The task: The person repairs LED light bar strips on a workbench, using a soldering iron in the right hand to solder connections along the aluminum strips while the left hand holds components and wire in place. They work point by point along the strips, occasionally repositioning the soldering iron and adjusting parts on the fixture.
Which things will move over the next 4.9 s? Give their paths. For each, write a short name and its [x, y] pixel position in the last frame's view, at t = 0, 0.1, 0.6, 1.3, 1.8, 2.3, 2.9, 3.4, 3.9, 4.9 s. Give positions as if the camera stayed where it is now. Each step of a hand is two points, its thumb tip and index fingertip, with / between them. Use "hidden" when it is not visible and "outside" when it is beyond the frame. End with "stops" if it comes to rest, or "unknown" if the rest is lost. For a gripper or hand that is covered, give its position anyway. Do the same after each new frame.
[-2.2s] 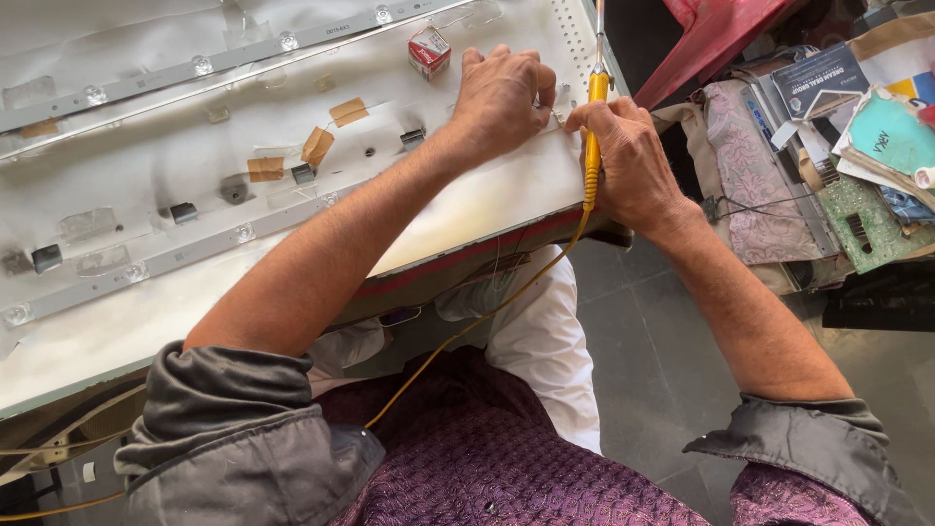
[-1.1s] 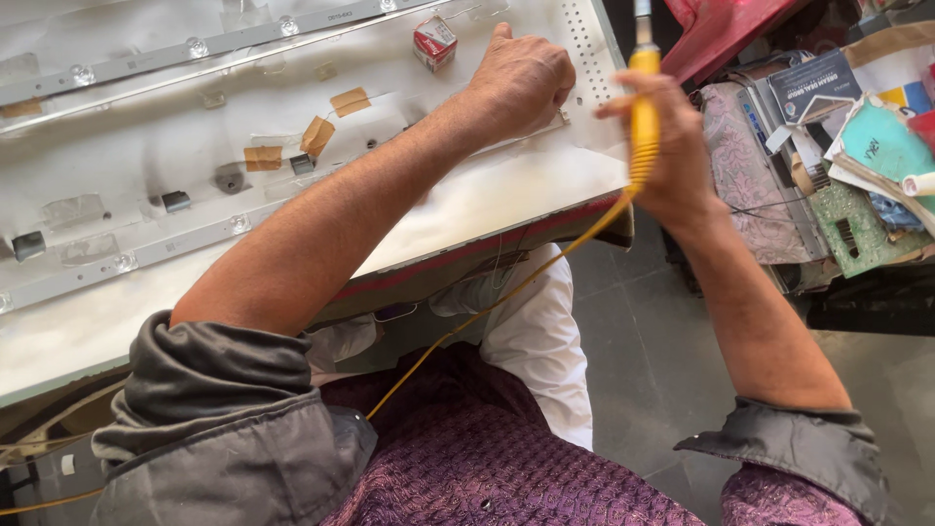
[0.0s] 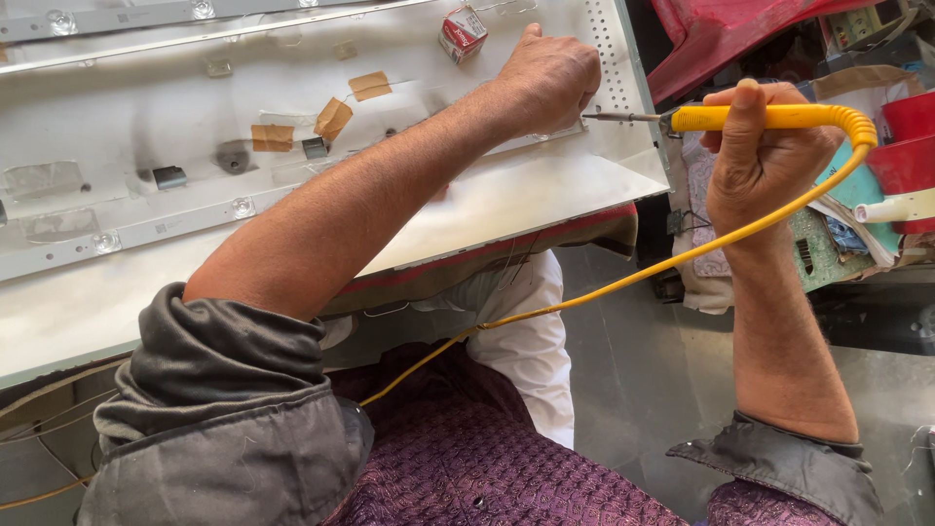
yellow soldering iron: [716, 118] [713, 119] [708, 118] [685, 123] [679, 121] [701, 123] [680, 113] [624, 117] [638, 107] [576, 34]
thin white wire: hidden hidden hidden hidden hidden hidden hidden [571, 105] [548, 94] [532, 92]
left hand: [566, 88]/[565, 115] [565, 89]/[564, 115] [559, 90]/[563, 116] [569, 82]/[562, 113] [557, 87]/[554, 119] [560, 83]/[553, 119] [558, 89]/[550, 117] [555, 104]/[576, 91] [506, 82]/[510, 75] [519, 83]/[508, 90]
right hand: [743, 102]/[713, 112] [740, 106]/[710, 113] [734, 99]/[705, 114] [699, 101]/[685, 126] [692, 96]/[681, 123] [722, 99]/[704, 124] [657, 133]/[655, 115] [590, 164]/[590, 137] [597, 145]/[601, 134] [539, 103]/[546, 80]

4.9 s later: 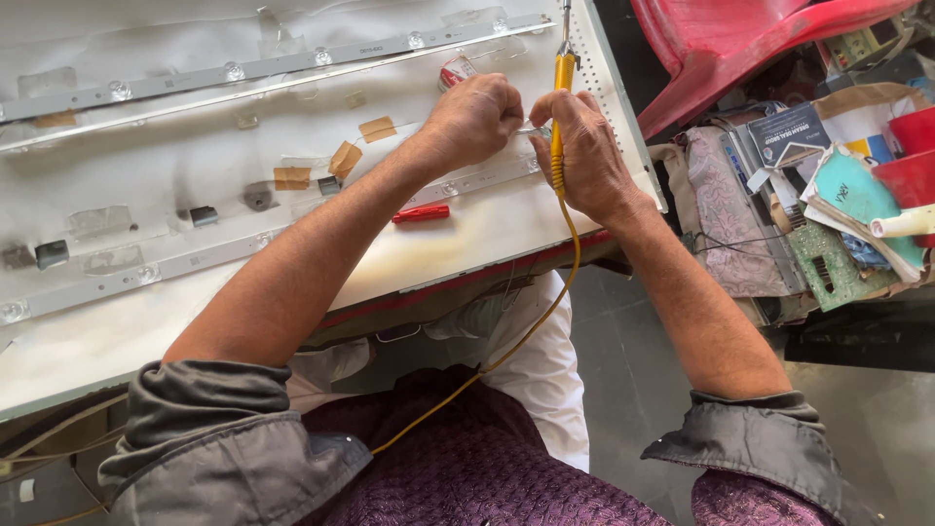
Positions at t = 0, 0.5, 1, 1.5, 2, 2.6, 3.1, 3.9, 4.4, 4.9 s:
yellow soldering iron: [562, 77] [548, 78] [566, 76] [569, 82] [591, 97] [587, 103] [594, 105] [608, 99] stops
thin white wire: [527, 129] [520, 124] [528, 122] [531, 123] [541, 125] [544, 130] [549, 128] stops
left hand: [517, 121]/[507, 128] [513, 118]/[507, 128] [510, 113]/[506, 120] [518, 118]/[508, 125] [516, 111]/[507, 122] [526, 115]/[518, 120] [528, 120]/[523, 123] [526, 111]/[525, 112] [534, 129]/[530, 112] [536, 116]/[524, 126]
right hand: [532, 139]/[537, 119] [526, 136]/[528, 121] [541, 129]/[544, 117] [545, 133]/[550, 122] [561, 149]/[569, 137] [563, 157]/[568, 143] [565, 155]/[574, 141] [570, 147]/[581, 129] stops

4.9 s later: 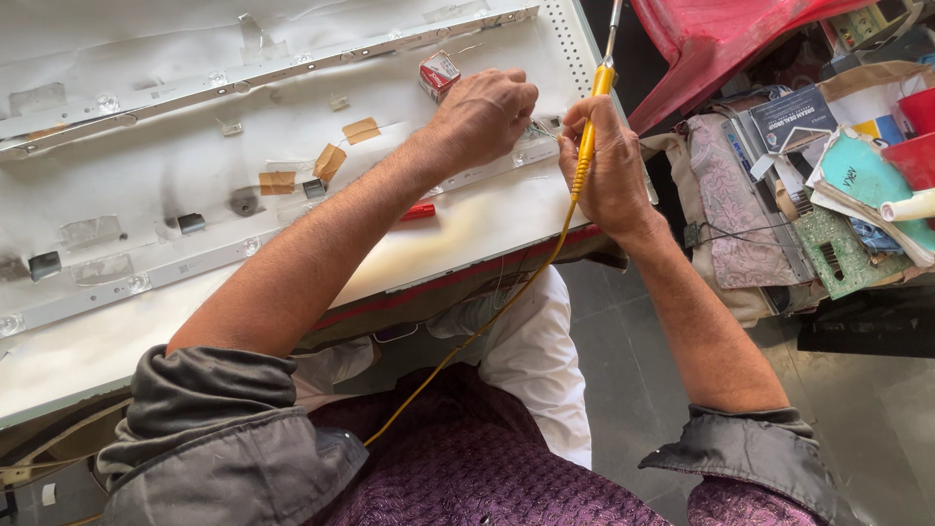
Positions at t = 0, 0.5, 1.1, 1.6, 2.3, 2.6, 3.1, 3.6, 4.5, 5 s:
yellow soldering iron: [600, 88] [593, 96] [609, 92] [617, 89] [616, 86] [616, 87] [610, 86] [613, 90] [596, 86] [618, 95]
thin white wire: [542, 126] [543, 128] [563, 136] stops
left hand: [525, 110]/[514, 120] [521, 106]/[528, 110] [556, 143]/[553, 145] [555, 144]/[554, 143] [560, 142]/[556, 141] [559, 140]/[556, 141] [561, 144]/[559, 141] [561, 148]/[556, 145] [563, 139]/[555, 140] [555, 143]/[552, 145]
right hand: [562, 137]/[573, 119] [561, 148]/[568, 130] [568, 134]/[583, 121] [573, 137]/[589, 125] [573, 135]/[588, 121] [572, 140]/[585, 121] [572, 142]/[582, 123] [576, 134]/[588, 122] [563, 141]/[571, 125] [585, 141]/[590, 129]

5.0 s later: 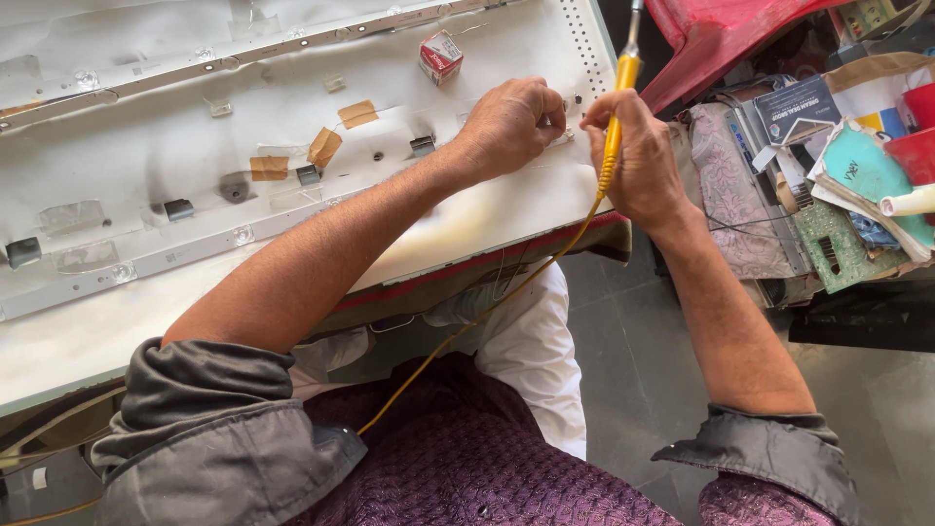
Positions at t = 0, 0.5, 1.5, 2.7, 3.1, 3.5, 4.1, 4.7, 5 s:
yellow soldering iron: [625, 79] [614, 98] [605, 95] [611, 104] [612, 105] [676, 105] [699, 183] [723, 167] [667, 102]
right hand: [590, 127]/[595, 114] [592, 142]/[586, 125] [595, 144]/[583, 119] [592, 147]/[587, 128] [588, 144]/[590, 130] [663, 125]/[657, 95] [709, 188]/[704, 175] [732, 183]/[732, 154] [612, 144]/[617, 125]

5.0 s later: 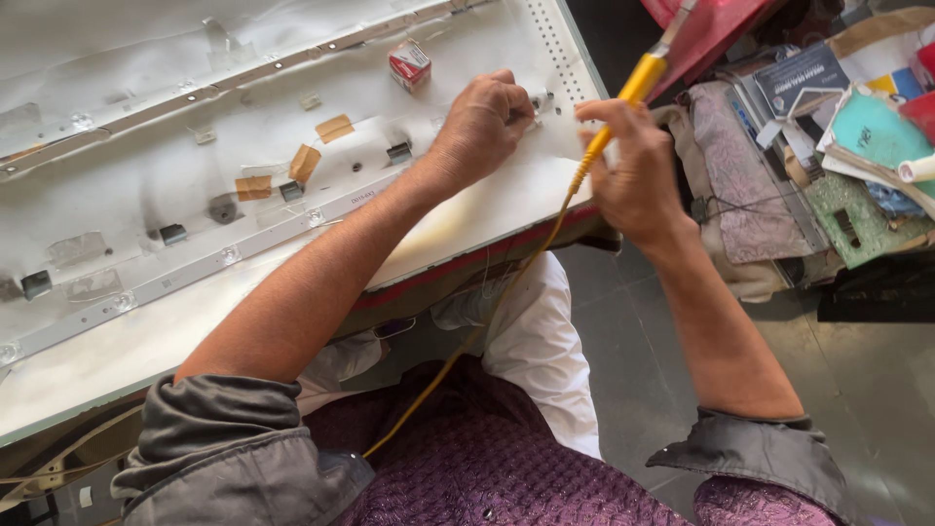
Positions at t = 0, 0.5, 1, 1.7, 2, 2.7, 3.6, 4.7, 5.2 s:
yellow soldering iron: [637, 88] [575, 52] [572, 70] [660, 87] [681, 157] [644, 188] [638, 188] [677, 184] [682, 191]
right hand: [587, 135]/[589, 115] [543, 123]/[548, 109] [538, 139]/[547, 125] [640, 131]/[635, 102] [698, 175]/[687, 149] [651, 189]/[655, 173] [646, 191]/[649, 176] [698, 184]/[694, 167] [712, 193]/[699, 183]

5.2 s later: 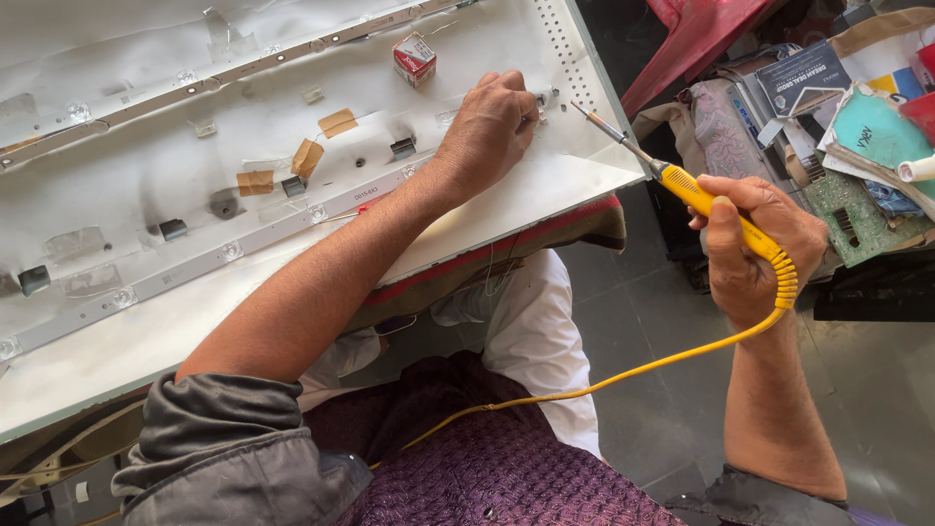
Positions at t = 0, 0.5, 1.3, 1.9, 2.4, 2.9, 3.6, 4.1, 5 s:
yellow soldering iron: [688, 191] [689, 193] [692, 136] [588, 73] [584, 79] [578, 84] [693, 153] [633, 214] [622, 211]
left hand: [530, 119]/[520, 135] [528, 125]/[529, 122] [533, 126]/[527, 126] [527, 121]/[526, 125] [530, 122]/[527, 121] [536, 126]/[532, 120] [531, 126]/[526, 125] stops
right hand: [719, 194]/[706, 184] [720, 198]/[708, 186] [678, 178]/[687, 134] [577, 129]/[561, 115] [575, 135]/[560, 119] [572, 137]/[554, 123] [676, 202]/[689, 138] [640, 230]/[642, 207] [627, 231]/[627, 205]

